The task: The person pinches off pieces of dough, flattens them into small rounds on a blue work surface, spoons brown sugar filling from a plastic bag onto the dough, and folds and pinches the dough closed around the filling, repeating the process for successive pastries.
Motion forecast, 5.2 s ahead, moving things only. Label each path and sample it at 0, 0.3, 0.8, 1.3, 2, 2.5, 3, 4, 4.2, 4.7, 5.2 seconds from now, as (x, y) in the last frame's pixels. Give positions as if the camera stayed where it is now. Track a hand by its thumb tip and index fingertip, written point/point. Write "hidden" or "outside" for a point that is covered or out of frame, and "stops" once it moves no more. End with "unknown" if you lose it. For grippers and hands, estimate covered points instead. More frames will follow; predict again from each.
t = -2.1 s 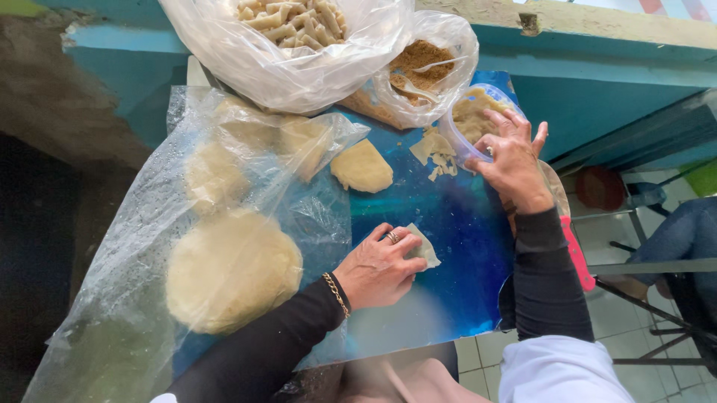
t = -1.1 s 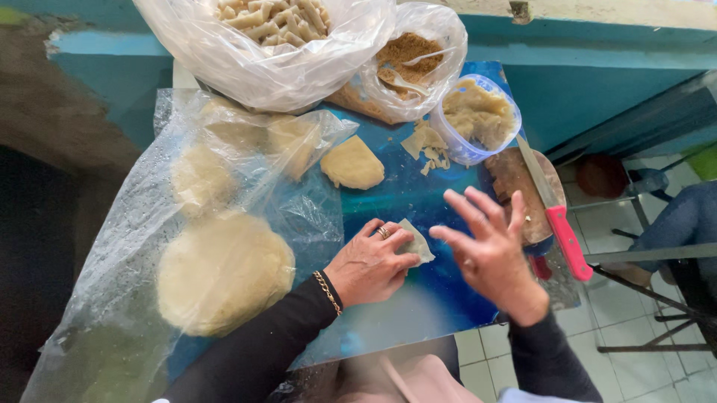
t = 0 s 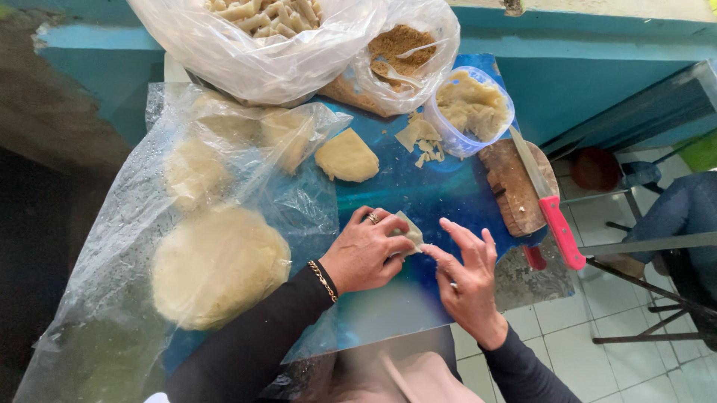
left hand: (398, 257)/(408, 251) (400, 260)/(408, 252) (400, 259)/(407, 254) (396, 249)/(400, 245) (395, 254)/(406, 251) (394, 255)/(403, 249) (393, 270)/(392, 264) (389, 264)/(401, 250) (393, 263)/(408, 246) (386, 253)/(396, 240) (377, 239)/(376, 236)
right hand: (443, 264)/(425, 247) (441, 260)/(433, 248) (436, 270)/(425, 255) (429, 277)/(413, 249) (435, 259)/(428, 244) (420, 231)/(417, 210) (413, 218)/(410, 197) (437, 272)/(411, 246) (436, 276)/(408, 252) (503, 132)/(502, 116) (405, 76)/(417, 69)

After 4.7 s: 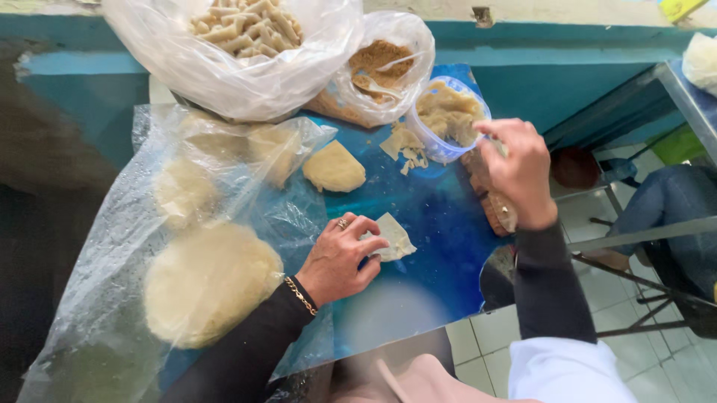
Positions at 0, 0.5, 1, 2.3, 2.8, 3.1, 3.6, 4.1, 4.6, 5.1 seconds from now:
small white plastic spoon: (379, 87) (380, 87) (376, 91) (394, 240) (414, 72) (384, 85) (416, 189) (406, 232) (383, 74) (373, 85)
left hand: (375, 261)/(384, 248) (366, 248)/(365, 245) (365, 249)/(364, 247) (356, 234)/(361, 225) (358, 237)/(355, 236) (358, 241)/(357, 239) (361, 235)/(364, 226) (358, 233)/(355, 231) (364, 241)/(358, 239) (368, 245)/(361, 244)
right hand: (481, 138)/(478, 123) (385, 88)/(397, 81) (379, 86)/(374, 83) (431, 253)/(413, 238) (433, 74)/(431, 66) (388, 80)/(390, 79) (439, 185)/(435, 179) (447, 240)/(427, 227) (403, 86)/(397, 69) (408, 256)/(414, 250)

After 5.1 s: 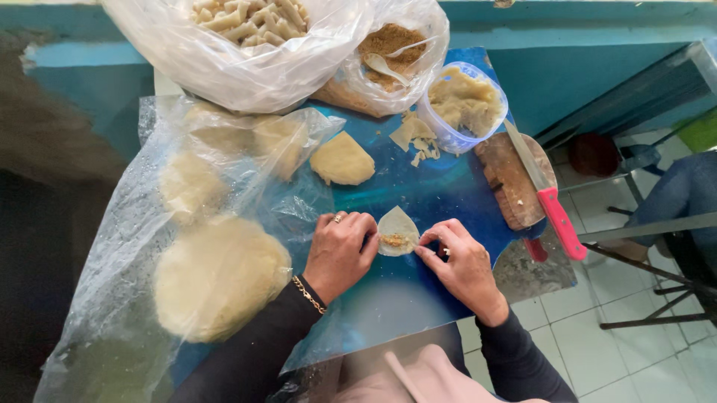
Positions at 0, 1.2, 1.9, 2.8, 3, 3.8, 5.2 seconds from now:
thin pale dough wrapper: (397, 234) (394, 223) (396, 223) (398, 222) (393, 221) (397, 204) hidden
left hand: (378, 236)/(371, 235) (384, 237)/(383, 233) (388, 238)/(384, 232) (387, 230)/(385, 227) (390, 233)/(388, 214) (393, 213)/(391, 206) (414, 211)/(406, 203)
right hand: (419, 248)/(425, 242) (394, 236)/(397, 227) (398, 235)/(398, 225) (398, 235)/(403, 219) (402, 228)/(404, 219) (408, 220)/(404, 202) (401, 57)/(399, 32)

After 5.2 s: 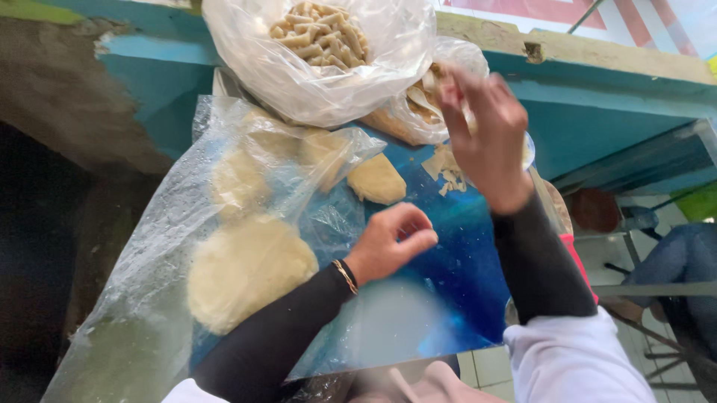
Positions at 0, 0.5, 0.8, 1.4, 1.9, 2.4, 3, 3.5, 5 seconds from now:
thin pale dough wrapper: hidden (368, 176) (369, 176) (371, 181) (377, 179) (398, 162) (408, 230) (417, 262) (419, 263)
left hand: (433, 238)/(425, 230) (433, 275)/(425, 268) (427, 268)/(417, 262) (373, 228)/(373, 219) (372, 214)/(377, 192) (369, 209)/(368, 200) (380, 213)/(386, 201) (392, 278)/(384, 275) (396, 283)/(385, 276)
right hand: (445, 96)/(449, 75) (379, 201)/(380, 184) (379, 185)/(378, 177) (381, 189)/(379, 182) (386, 174)/(385, 173) (414, 147)/(407, 148) (432, 248)/(429, 242) (441, 264)/(434, 247) (452, 238)/(427, 232)

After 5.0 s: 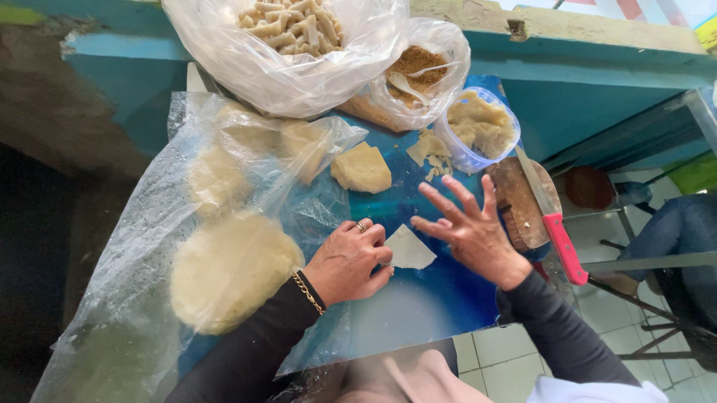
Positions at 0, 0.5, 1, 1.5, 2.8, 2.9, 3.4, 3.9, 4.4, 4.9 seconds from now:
small white plastic spoon: (407, 87) (408, 88) (410, 88) (412, 88) (440, 80) (445, 100) (416, 244) (421, 248) (443, 152) (410, 93)
left hand: (388, 272)/(377, 266) (392, 279)/(380, 270) (393, 282)/(382, 273) (391, 277)/(379, 270) (387, 263)/(379, 259) (385, 253)/(383, 247) (379, 255)/(382, 245) (376, 255)/(375, 249) (374, 261)/(366, 253) (384, 266)/(376, 254)
right hand: (443, 224)/(417, 220) (417, 89)/(430, 84) (404, 94)/(393, 93) (422, 87)/(421, 86) (458, 78)/(458, 77) (463, 102)/(462, 99) (444, 252)/(436, 242) (455, 258)/(442, 247) (469, 159)/(469, 158) (441, 137)/(448, 132)

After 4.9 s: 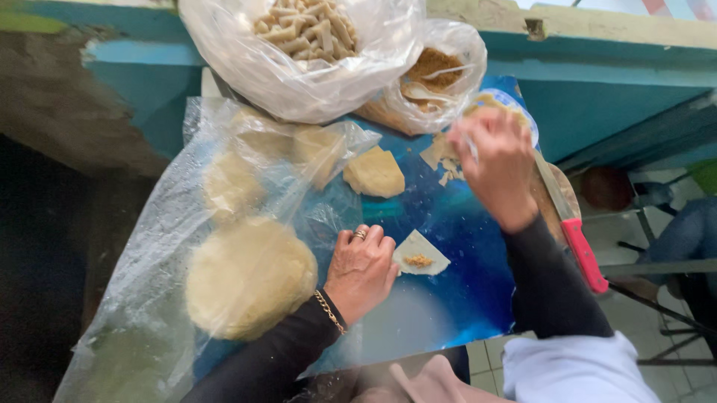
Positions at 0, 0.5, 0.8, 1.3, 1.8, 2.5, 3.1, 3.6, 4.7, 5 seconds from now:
thin pale dough wrapper: (419, 255) (414, 252) (414, 253) (411, 249) (408, 247) (410, 245) (409, 242) (410, 241) (408, 240) (402, 228)
left hand: (396, 269)/(387, 257) (393, 260)/(384, 254) (400, 268)/(400, 258) (402, 270)/(398, 267) (395, 265)/(400, 260) (404, 263)/(399, 258) (402, 253)/(399, 250) (404, 250)/(403, 244) (399, 247)/(396, 243) (392, 225)/(397, 215)
right hand: (454, 139)/(461, 133) (437, 262)/(441, 258) (425, 265)/(431, 255) (413, 276)/(417, 261) (418, 270)/(413, 260) (415, 269)/(416, 256) (414, 265)/(417, 252) (414, 248)/(416, 241) (426, 251)/(411, 232) (410, 250)/(411, 221)

